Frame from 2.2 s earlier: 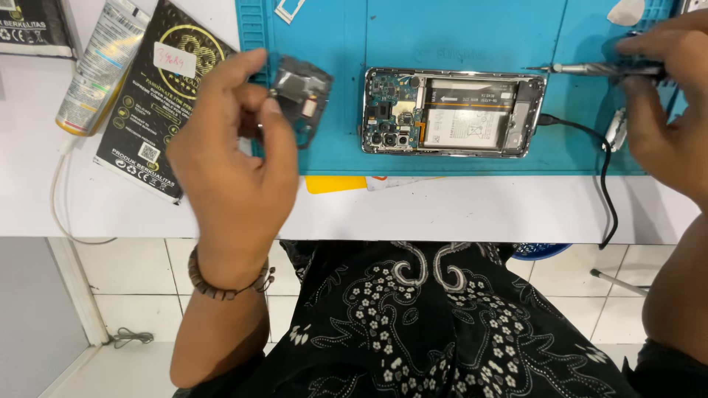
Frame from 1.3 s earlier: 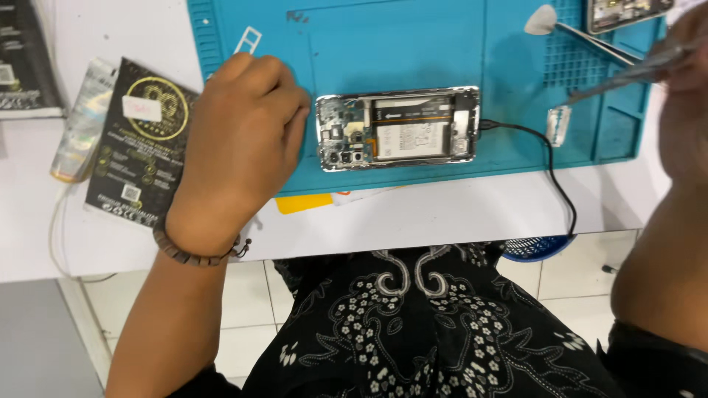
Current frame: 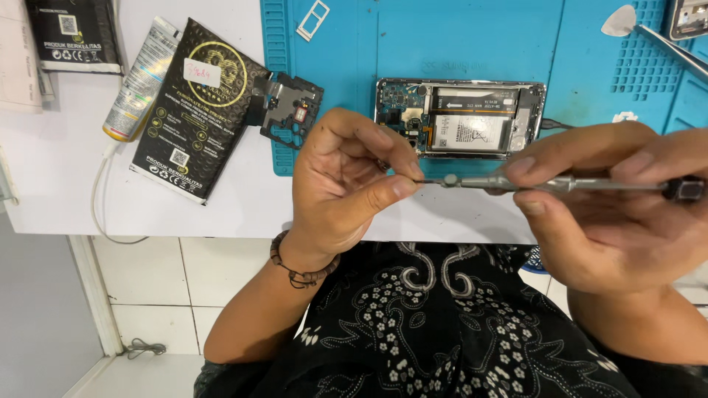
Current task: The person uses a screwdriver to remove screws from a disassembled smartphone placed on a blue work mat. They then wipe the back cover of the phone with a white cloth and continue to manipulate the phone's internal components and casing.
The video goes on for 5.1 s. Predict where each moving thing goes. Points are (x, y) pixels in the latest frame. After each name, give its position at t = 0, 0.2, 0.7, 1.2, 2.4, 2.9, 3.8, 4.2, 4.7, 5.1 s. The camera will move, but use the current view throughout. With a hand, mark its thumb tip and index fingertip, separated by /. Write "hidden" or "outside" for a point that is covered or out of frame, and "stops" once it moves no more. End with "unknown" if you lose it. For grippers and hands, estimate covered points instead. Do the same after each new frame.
silver precision screwdriver: (562, 185) (539, 186) (465, 131) (450, 133) (429, 144) (434, 136) (425, 148) (553, 98) (647, 61) (640, 64)
black motherboard cover plate: (289, 109) (289, 109) (289, 109) (289, 109) (289, 109) (289, 109) (289, 109) (285, 95) (286, 106) (429, 132)
left hand: (411, 185)/(381, 148) (406, 177)/(375, 145) (427, 162)/(418, 96) (431, 163)/(411, 95) (436, 186)/(410, 117) (434, 182)/(407, 105) (433, 183)/(412, 109) (334, 138)/(305, 98) (272, 124)/(272, 103) (402, 143)/(396, 124)
right hand: (523, 189)/(598, 154) (503, 202)/(586, 184) (451, 136)/(485, 118) (442, 141)/(469, 121) (445, 147)/(450, 144) (431, 138)/(452, 129) (422, 151)/(442, 138) (425, 149)/(439, 140) (648, 78)/(658, 68) (542, 143)/(548, 62)

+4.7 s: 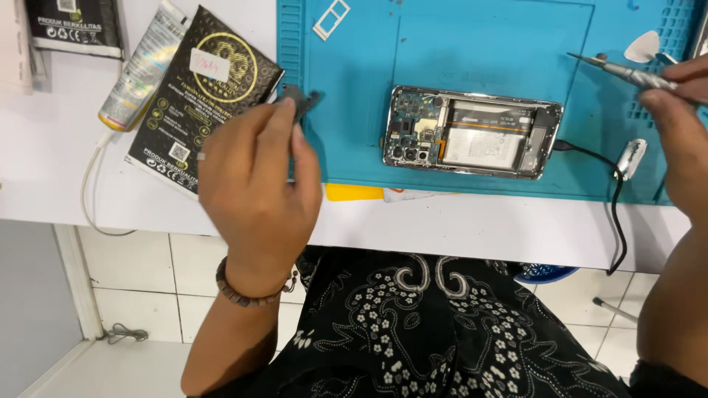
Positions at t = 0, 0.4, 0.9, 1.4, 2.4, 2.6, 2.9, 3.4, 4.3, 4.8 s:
silver precision screwdriver: (642, 78) (637, 81) (629, 87) stops
black motherboard cover plate: (299, 105) (444, 140) (428, 133) (419, 128) (414, 129) (415, 131) (415, 130) (420, 132) stops
left hand: (290, 126)/(291, 104) (422, 152)/(417, 132) (362, 169)/(365, 148) (373, 165)/(385, 161) (382, 156)/(380, 162) (376, 155)/(382, 158) (377, 155)/(381, 156) (387, 141)/(392, 132) (392, 151)/(417, 127) (397, 147)/(416, 132)
right hand: (642, 95)/(651, 86) (558, 158)/(566, 79) (438, 127)/(436, 100) (428, 122)/(428, 94) (424, 128)/(426, 86) (431, 129)/(426, 86) (430, 123)/(421, 86) (423, 107)/(449, 141) (446, 147)/(445, 103) (462, 163)/(440, 145)

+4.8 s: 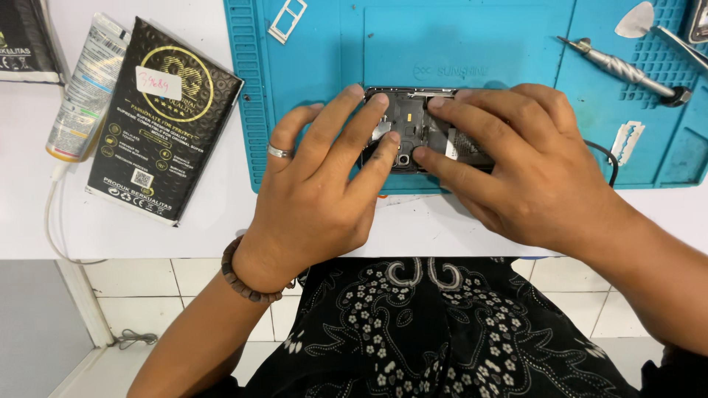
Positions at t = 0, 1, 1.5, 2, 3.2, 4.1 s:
black motherboard cover plate: (403, 129) (378, 130) (377, 129) (392, 145) (406, 130) (428, 119)
opened smartphone: (449, 130) (449, 130) (449, 130) (456, 129) (471, 123) (471, 130)
left hand: (373, 158)/(393, 138) (359, 184)/(364, 178) (372, 182)/(363, 154) (387, 170)/(394, 118) (369, 173)/(370, 115) (337, 54)/(340, 20)
right hand: (444, 167)/(419, 150) (433, 171)/(413, 165) (442, 172)/(434, 141) (417, 170)/(430, 108) (441, 171)/(450, 103) (461, 182)/(467, 101)

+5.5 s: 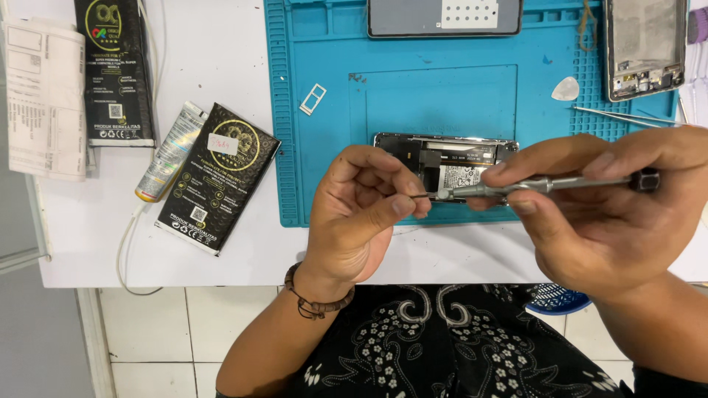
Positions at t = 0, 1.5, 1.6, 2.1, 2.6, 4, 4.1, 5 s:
silver precision screwdriver: (537, 186) (443, 130) (433, 134) (453, 129) (446, 133) (438, 126) (443, 125) (446, 119)
left hand: (409, 203)/(392, 171) (416, 163)/(419, 112) (415, 163)/(418, 114) (346, 105)/(345, 94) (352, 86)/(346, 95) (372, 161)/(359, 141) stops
right hand: (520, 189)/(602, 167) (447, 134)/(459, 111) (451, 137)/(459, 121) (443, 128)/(453, 115) (403, 149)/(455, 118) (406, 141)/(435, 99) (441, 123)/(437, 112) (434, 136)/(432, 95)

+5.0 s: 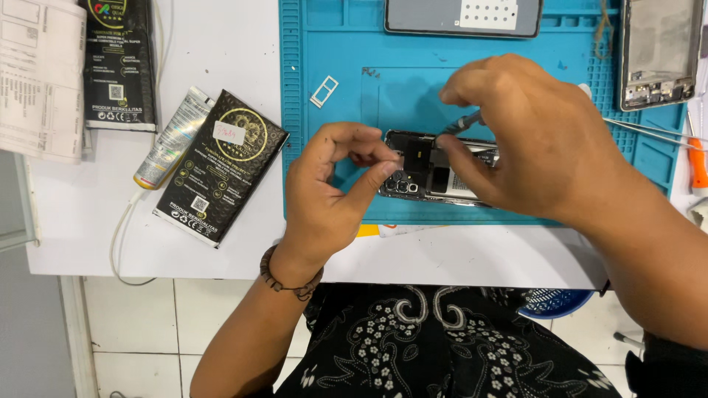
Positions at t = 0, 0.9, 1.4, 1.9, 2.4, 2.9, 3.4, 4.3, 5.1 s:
silver precision screwdriver: (467, 122) (489, 131) (445, 113) (430, 113) (420, 122) (426, 120) (419, 124) stops
left hand: (392, 162)/(375, 138) (392, 171)/(372, 142) (386, 148)/(374, 114) (393, 150)/(385, 108) (391, 154)/(385, 115) (359, 98)/(357, 83) (362, 86)/(353, 98) (348, 139)/(354, 125) (363, 177)/(358, 141)
right hand: (451, 138)/(454, 96) (455, 149)/(518, 107) (415, 132)/(444, 102) (419, 126)/(430, 98) (409, 128)/(423, 110) (384, 141)/(434, 108) (414, 120)/(417, 116) (418, 127)/(411, 108) (375, 129)/(421, 101)

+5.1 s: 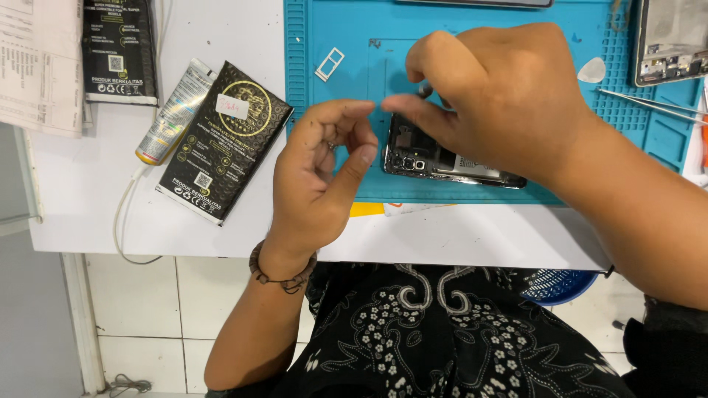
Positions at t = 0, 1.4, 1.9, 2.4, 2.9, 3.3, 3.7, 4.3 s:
silver precision screwdriver: (426, 91) (501, 108) (438, 119) (439, 120) (439, 121) (432, 126) (430, 123) (422, 127)
left hand: (371, 146)/(366, 108) (382, 155)/(365, 126) (405, 155)/(398, 109) (402, 153)/(396, 114) (360, 73)/(355, 61) (354, 62)/(358, 69) (349, 49)/(356, 65) (372, 46)/(358, 54)
right hand: (383, 99)/(431, 69) (461, 118)/(543, 78) (431, 128)/(439, 105) (412, 128)/(431, 116) (401, 128)/(448, 113) (406, 145)/(437, 110) (420, 129)/(418, 109) (415, 137)/(417, 111)

